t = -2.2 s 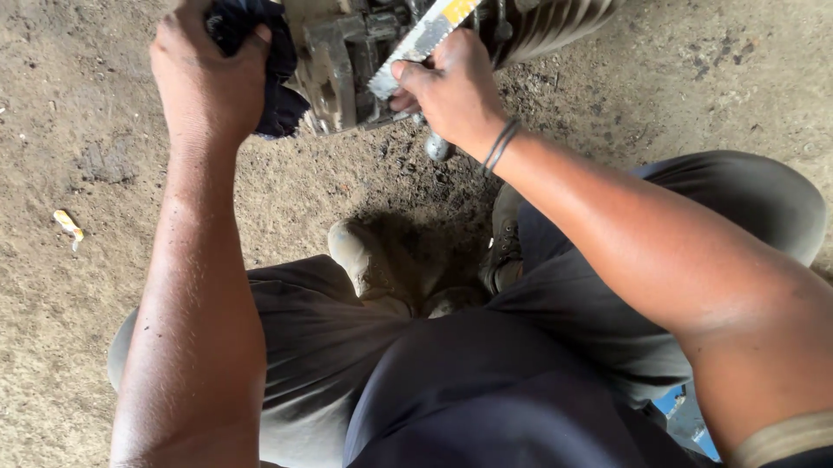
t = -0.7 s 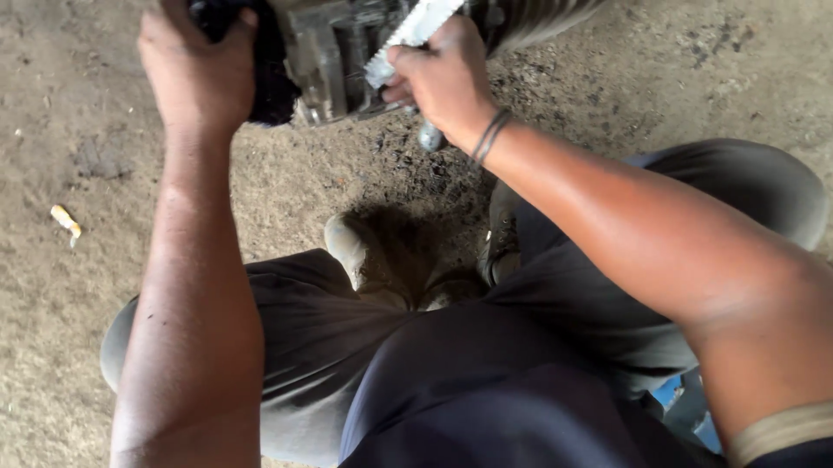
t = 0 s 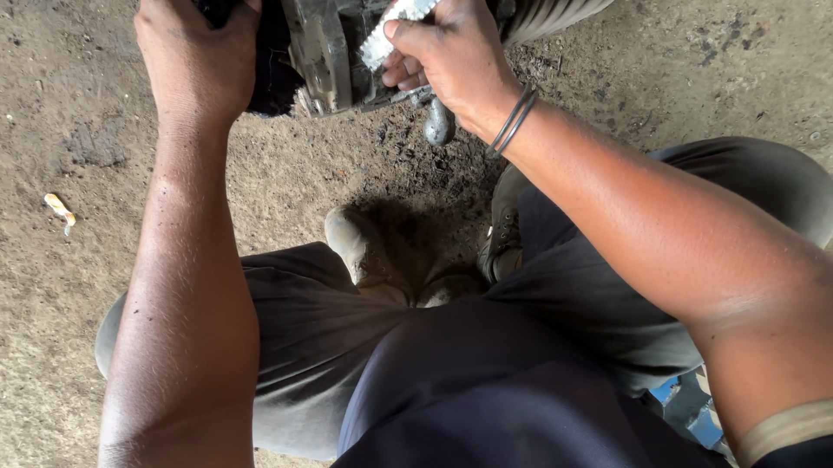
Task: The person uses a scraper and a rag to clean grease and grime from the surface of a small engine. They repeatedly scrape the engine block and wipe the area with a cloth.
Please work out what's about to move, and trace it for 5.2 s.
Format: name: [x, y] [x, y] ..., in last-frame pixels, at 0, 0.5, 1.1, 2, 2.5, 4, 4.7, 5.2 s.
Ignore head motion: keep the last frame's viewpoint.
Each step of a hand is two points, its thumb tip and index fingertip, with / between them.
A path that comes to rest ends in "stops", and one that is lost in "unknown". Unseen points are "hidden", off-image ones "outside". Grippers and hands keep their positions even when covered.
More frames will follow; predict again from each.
yellow and silver saw-blade scraper: [404, 16] [393, 25] [386, 4] outside hidden outside outside outside
dark navy rag: [264, 55] [295, 96] [337, 94] [389, 83] [350, 57] [361, 66] [328, 71] [324, 95]
left hand: [248, 2]/outside [298, 70]/[283, 63] [328, 62]/[323, 55] [375, 103]/[370, 81] [322, 24]/[314, 22] [362, 82]/[369, 48] [317, 42]/[315, 22] [318, 58]/[322, 43]
right hand: [394, 26]/[389, 29] [372, 61]/[364, 79] [355, 155]/[354, 134] [389, 34]/[391, 49] [401, 15]/[408, 44] [360, 44]/[361, 45] [355, 146]/[345, 121] outside/[375, 3]

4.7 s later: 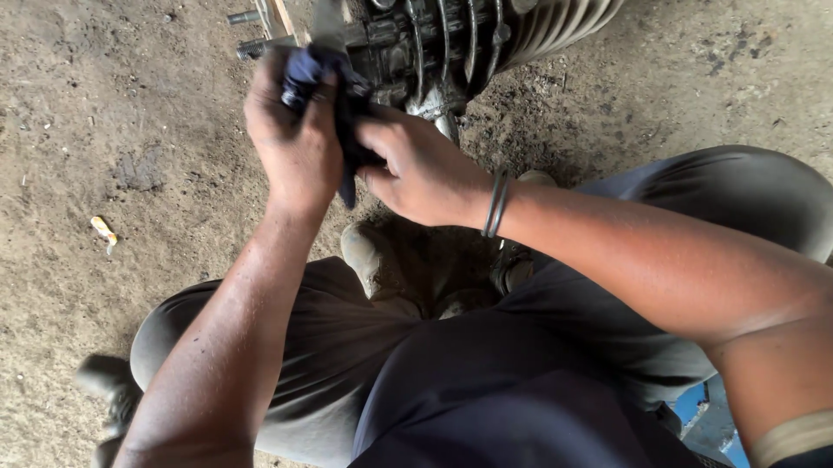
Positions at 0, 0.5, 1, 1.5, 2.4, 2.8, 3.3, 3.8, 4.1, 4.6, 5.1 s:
yellow and silver saw-blade scraper: [328, 26] [380, 37] [406, 33] [408, 36] [408, 33] [407, 42] [402, 38] [407, 41] [391, 43] [393, 38] [385, 42]
dark navy rag: [332, 101] [327, 123] [219, 129] [268, 109] [275, 100] stops
left hand: [322, 76]/[319, 59] [322, 90]/[324, 78] [229, 82]/[226, 79] [264, 77]/[254, 65] [258, 66]/[249, 62] [256, 65]/[247, 58] [259, 66]/[250, 62] [260, 68]/[253, 67] [260, 68]/[252, 67] [263, 67]/[253, 64] [254, 66]/[245, 50]
right hand: [358, 168]/[348, 146] [388, 33]/[369, 43] [414, 22]/[407, 24] [379, 67]/[371, 57] [384, 58]/[379, 54] [379, 74]/[375, 71] [381, 70]/[376, 68] [377, 65]/[375, 64] [380, 58]/[376, 58] stops

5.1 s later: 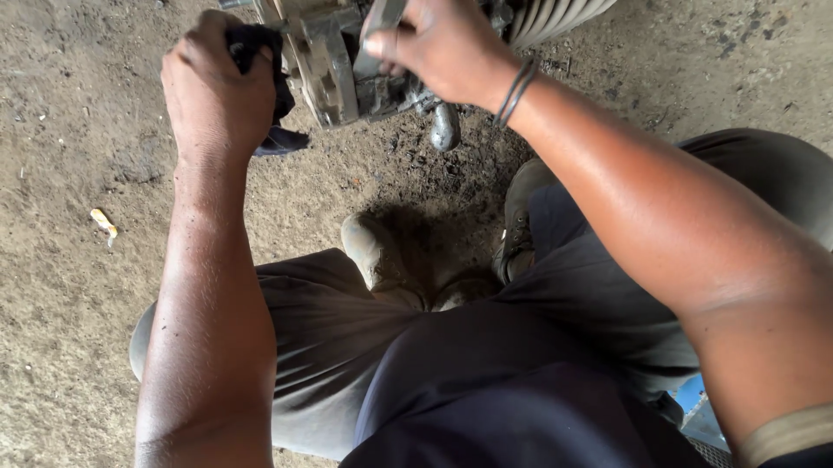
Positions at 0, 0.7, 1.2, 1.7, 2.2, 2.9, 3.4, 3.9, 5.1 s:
yellow and silver saw-blade scraper: [383, 21] [369, 20] [333, 30] [439, 33] [419, 42] [419, 36] [411, 37] [382, 56] [396, 40]
dark navy rag: [271, 86] [353, 117] [361, 141] [166, 88] [177, 94] [191, 93] [195, 90] [227, 96] [217, 102]
left hand: [247, 47]/[237, 30] [331, 73]/[333, 59] [363, 95]/[358, 126] [87, 40]/[99, 21] [86, 40]/[91, 36] [83, 37]/[99, 30] [103, 25]/[122, 45] [188, 26]/[181, 37] [212, 59]/[205, 43]
right hand: [373, 37]/[372, 37] [349, 112]/[348, 78] [388, 100]/[388, 82] outside/[446, 19] [419, 15]/[428, 32] [436, 1]/[428, 18] [427, 13]/[418, 10] [383, 28]/[382, 42] [411, 9]/[408, 27]

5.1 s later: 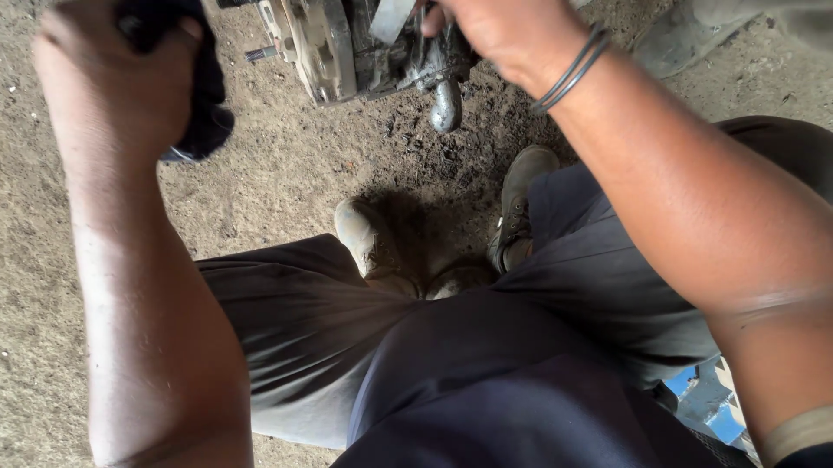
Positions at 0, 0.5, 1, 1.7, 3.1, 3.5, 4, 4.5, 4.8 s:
yellow and silver saw-blade scraper: [394, 16] [398, 21] [427, 132] [436, 165] [428, 177] [423, 182] [429, 178] [439, 165] [440, 161]
dark navy rag: [198, 81] [236, 73] [258, 66] hidden [274, 76] stops
left hand: [190, 31]/[182, 12] [215, 2]/outside outside unknown
right hand: outside/[407, 1] [376, 40]/[368, 29] [413, 151]/[363, 123] [408, 147]/[399, 130] [392, 122]/[390, 149] [392, 120]/[392, 141] [396, 111]/[393, 140] [397, 109]/[397, 136] [399, 104]/[399, 135]

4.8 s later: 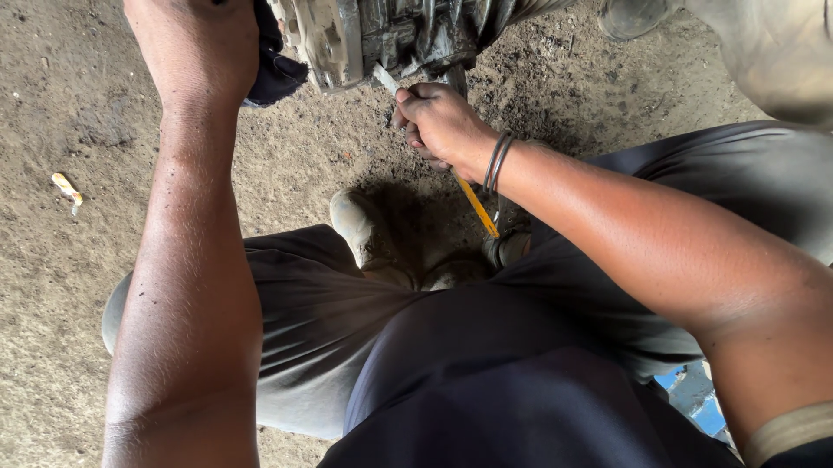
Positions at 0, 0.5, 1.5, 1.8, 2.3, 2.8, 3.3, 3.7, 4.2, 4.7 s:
yellow and silver saw-blade scraper: [441, 153] [441, 149] [439, 160] [438, 164] [461, 181] [544, 95] [599, 78] [419, 92] [445, 180] [444, 178]
dark navy rag: [271, 62] [273, 60] [268, 52] [280, 58] [249, 78] [261, 72] [267, 76] [271, 98] [412, 198] [423, 203]
left hand: outside outside outside [278, 26]/outside [255, 58]/[233, 25] [260, 45]/[242, 14] [264, 51]/[243, 19] [285, 74]/[263, 48] [416, 177]/[390, 105] [416, 180]/[395, 102]
right hand: [402, 95]/[402, 126] [401, 92]/[401, 121] [401, 139]/[417, 143] [387, 135]/[392, 154] [384, 145]/[396, 156] [491, 118]/[489, 110] [523, 91]/[530, 89] [424, 116]/[438, 121] [406, 124]/[398, 133] [416, 118]/[409, 132]

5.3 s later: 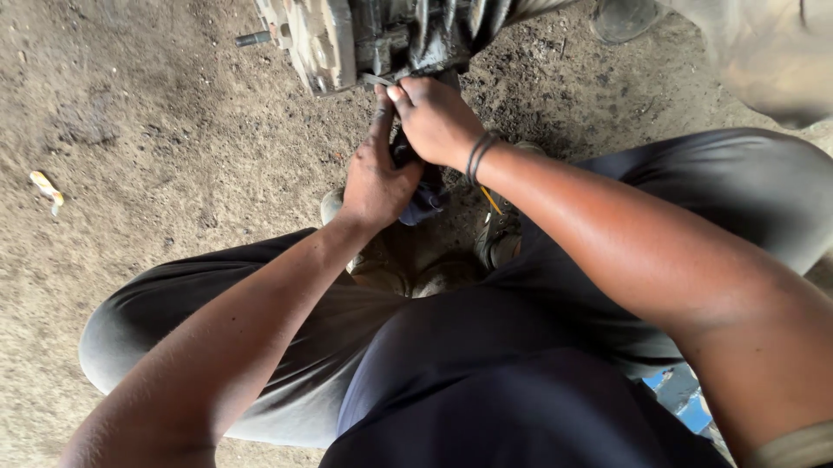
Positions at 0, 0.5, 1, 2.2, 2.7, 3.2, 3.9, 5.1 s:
yellow and silver saw-blade scraper: [437, 140] [431, 140] [425, 139] [430, 160] [425, 172] [444, 135] [427, 160] [377, 74]
dark navy rag: [420, 185] [416, 195] [412, 195] [410, 192] [408, 191] [414, 178] [408, 180] [418, 167]
left hand: [405, 167]/[376, 92] [402, 164]/[369, 93] [397, 174]/[370, 85] [400, 170]/[365, 86] [400, 179]/[369, 80] [402, 151]/[350, 72] [402, 147]/[371, 56] [418, 145]/[354, 64]
right hand: [395, 90]/[404, 118] [386, 111]/[401, 130] [394, 102]/[404, 124] [395, 121]/[397, 132] [390, 113]/[380, 134] [397, 110]/[397, 121] [393, 108]/[393, 124] [405, 103]/[408, 113]

